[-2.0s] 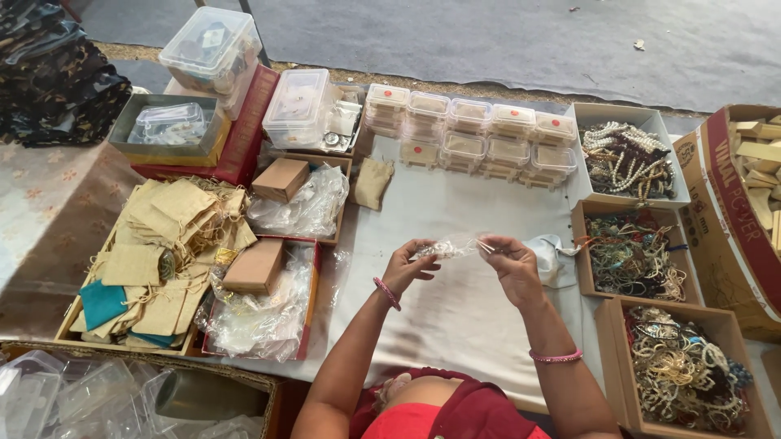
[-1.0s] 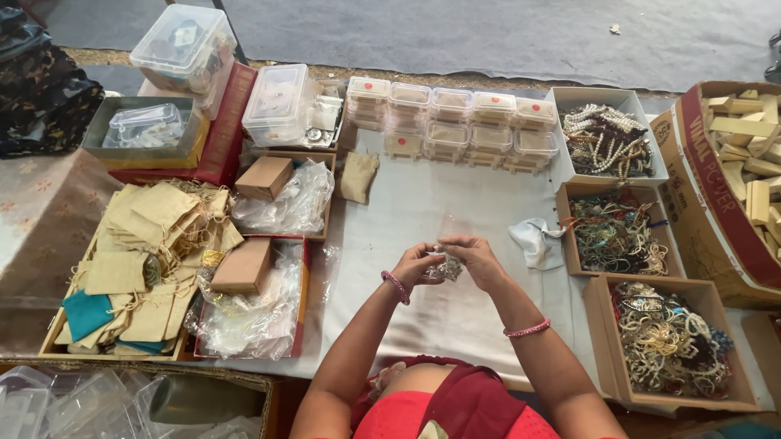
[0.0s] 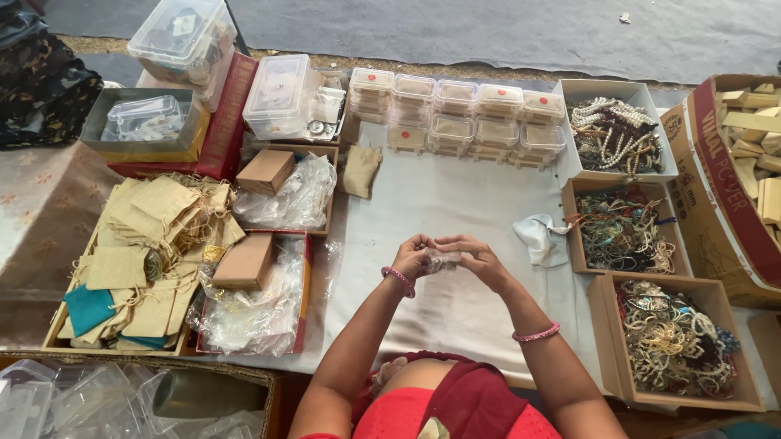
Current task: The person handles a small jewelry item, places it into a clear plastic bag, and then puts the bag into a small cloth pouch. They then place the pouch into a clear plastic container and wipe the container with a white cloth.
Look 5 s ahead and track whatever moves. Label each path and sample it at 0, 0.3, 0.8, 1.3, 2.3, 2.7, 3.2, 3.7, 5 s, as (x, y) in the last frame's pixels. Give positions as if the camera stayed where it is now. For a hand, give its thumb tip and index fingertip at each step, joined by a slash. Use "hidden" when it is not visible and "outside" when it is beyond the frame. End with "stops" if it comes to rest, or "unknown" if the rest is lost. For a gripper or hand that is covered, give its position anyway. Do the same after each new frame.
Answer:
small clear plastic bag with jewelry: (442, 259) (443, 253) (443, 264) (443, 261) (442, 246) (457, 253) (459, 268) (455, 268) (436, 268)
beige drawstring cloth pouch: (149, 310) (149, 310) (149, 310) (149, 310) (149, 310) (149, 310) (148, 307) (254, 244) (413, 262)
left hand: (436, 250)/(433, 246) (430, 246)/(435, 250) (439, 253)/(441, 244) (435, 255)/(436, 248) (436, 264)/(440, 261) (392, 291)/(392, 285) (167, 298)/(154, 295) (276, 259)/(267, 242) (422, 263)/(415, 268)
right hand: (450, 259)/(440, 247) (449, 258)/(445, 253) (449, 253)/(442, 251) (448, 258)/(441, 246) (457, 248)/(447, 251) (470, 251)/(465, 250) (471, 267)/(466, 267) (470, 268)/(463, 268) (433, 277)/(441, 261)

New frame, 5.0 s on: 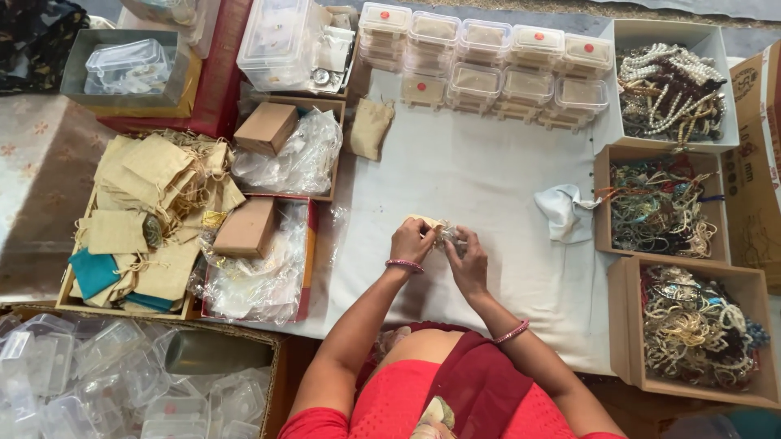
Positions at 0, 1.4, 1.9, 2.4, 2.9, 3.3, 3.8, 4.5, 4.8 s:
small clear plastic bag with jewelry: (450, 234) (456, 250) (460, 246) (445, 236) hidden hidden hidden hidden hidden
beige drawstring cloth pouch: (427, 226) (430, 231) (431, 233) (444, 220) (439, 229) (433, 227) (433, 230) (437, 227) (445, 214)
left hand: (436, 228)/(428, 232) (442, 237)/(434, 239) (443, 247)/(437, 245) (443, 238)/(440, 233) (425, 250)/(426, 242) (426, 255)/(424, 243) (425, 254)/(420, 249) (419, 263)/(414, 249) (341, 270)/(340, 263)
right hand: (446, 244)/(457, 227) (448, 253)/(450, 240) (453, 245)/(463, 240) (452, 252)/(444, 241) (448, 269)/(437, 257) (441, 245)/(442, 237) (439, 243)/(437, 239) (437, 253)/(432, 227) (422, 262)/(432, 220)

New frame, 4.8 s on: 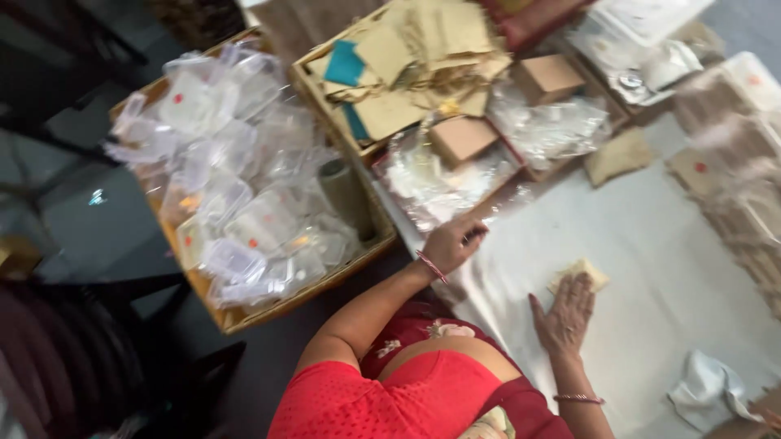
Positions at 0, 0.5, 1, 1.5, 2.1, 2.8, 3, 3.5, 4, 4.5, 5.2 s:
beige drawstring cloth pouch: (578, 278) (567, 271) (567, 271) (567, 271) (567, 271) (584, 294) (589, 307) (581, 276) (627, 299) stops
small clear plastic container with hinged lid: hidden (284, 167) (284, 167) (281, 152) (342, 158) (574, 256) (569, 259) (577, 256) (576, 261) (572, 260) (557, 253)
white wiping cloth: (708, 390) (708, 390) (708, 390) (708, 390) (708, 390) (708, 390) (708, 390) (708, 390) (708, 390) (672, 292) (580, 243)
left hand: (482, 241)/(485, 234) (308, 209)/(299, 196) (312, 195)/(297, 174) (293, 175)/(274, 159) (356, 173)/(300, 140) (560, 267)/(567, 269) (534, 285)/(545, 271) (540, 273)/(556, 235) (539, 277)/(555, 249) (539, 282)/(552, 250) (539, 291)/(548, 251)
right hand: (531, 294)/(572, 272) (558, 250)/(585, 235) (533, 261)/(570, 239) (528, 286)/(555, 262) (530, 288)/(547, 266) (549, 323)/(561, 312) (570, 323)/(585, 321) (590, 289)/(595, 278) (631, 300)/(644, 292) (653, 304)/(660, 291) (555, 253)/(548, 238)

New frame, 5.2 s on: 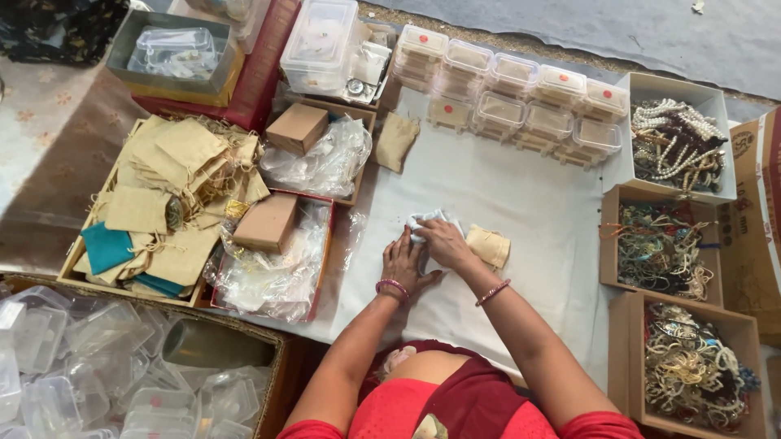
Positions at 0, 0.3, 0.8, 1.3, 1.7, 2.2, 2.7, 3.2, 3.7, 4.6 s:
white wiping cloth: (434, 224) (435, 225) (438, 225) (439, 226) (456, 217) (450, 225) (455, 225) (447, 223) (439, 224) (449, 256)
right hand: (428, 239)/(415, 231) (425, 239)/(414, 231) (424, 239)/(411, 233) (429, 236)/(415, 223) (455, 230)/(438, 226) (437, 233)/(439, 215) (452, 238)/(438, 225) (439, 236)/(437, 221) (438, 242)/(424, 223) (426, 274)/(426, 257)

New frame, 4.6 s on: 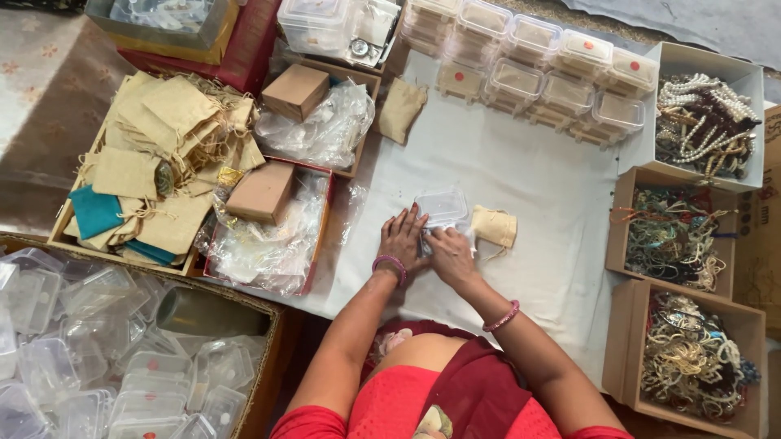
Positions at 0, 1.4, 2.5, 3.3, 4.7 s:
small clear plastic container with hinged lid: (442, 216) (439, 222) (435, 234) (432, 225) (431, 228)
white wiping cloth: (449, 238) (457, 240) (456, 223) (449, 216) (444, 241)
left hand: (435, 259)/(423, 214) (440, 263)/(420, 219) (407, 215)/(425, 219) (401, 213)/(421, 221) (408, 221)/(415, 225)
right hand: (425, 254)/(425, 237) (441, 240)/(448, 236) (448, 220)/(448, 204) (435, 242)/(417, 221) (432, 264)/(428, 253)

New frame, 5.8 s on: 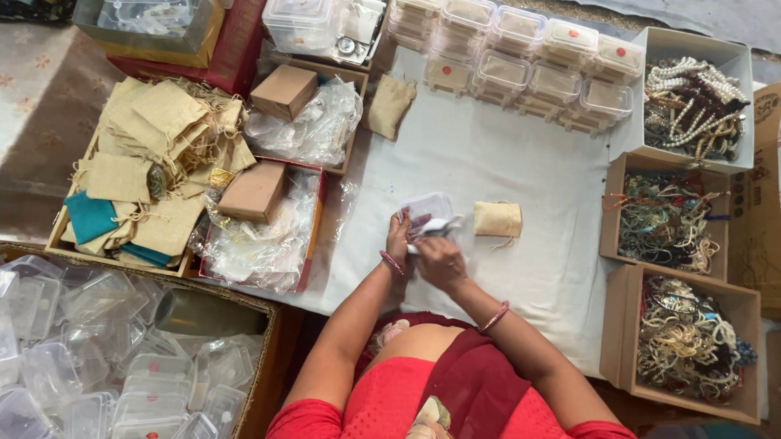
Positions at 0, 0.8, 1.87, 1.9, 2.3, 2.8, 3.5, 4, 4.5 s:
white wiping cloth: (437, 234) (417, 266) (434, 203) (442, 197) (424, 193) (425, 196) (438, 238) (435, 204) (426, 197)
left hand: (406, 214)/(410, 207) (404, 213)/(410, 210) (381, 207)/(411, 205) (382, 207)/(412, 208) (376, 201)/(407, 191) (376, 203)/(407, 189) (405, 213)/(413, 207) (394, 210)/(417, 202) (379, 209)/(406, 197)
right hand: (420, 254)/(416, 243) (409, 269)/(415, 263) (411, 216)/(417, 187) (416, 210)/(425, 181) (386, 228)/(389, 197) (389, 229)/(392, 203) (428, 271)/(426, 246) (413, 228)/(414, 199) (401, 223)/(398, 194)

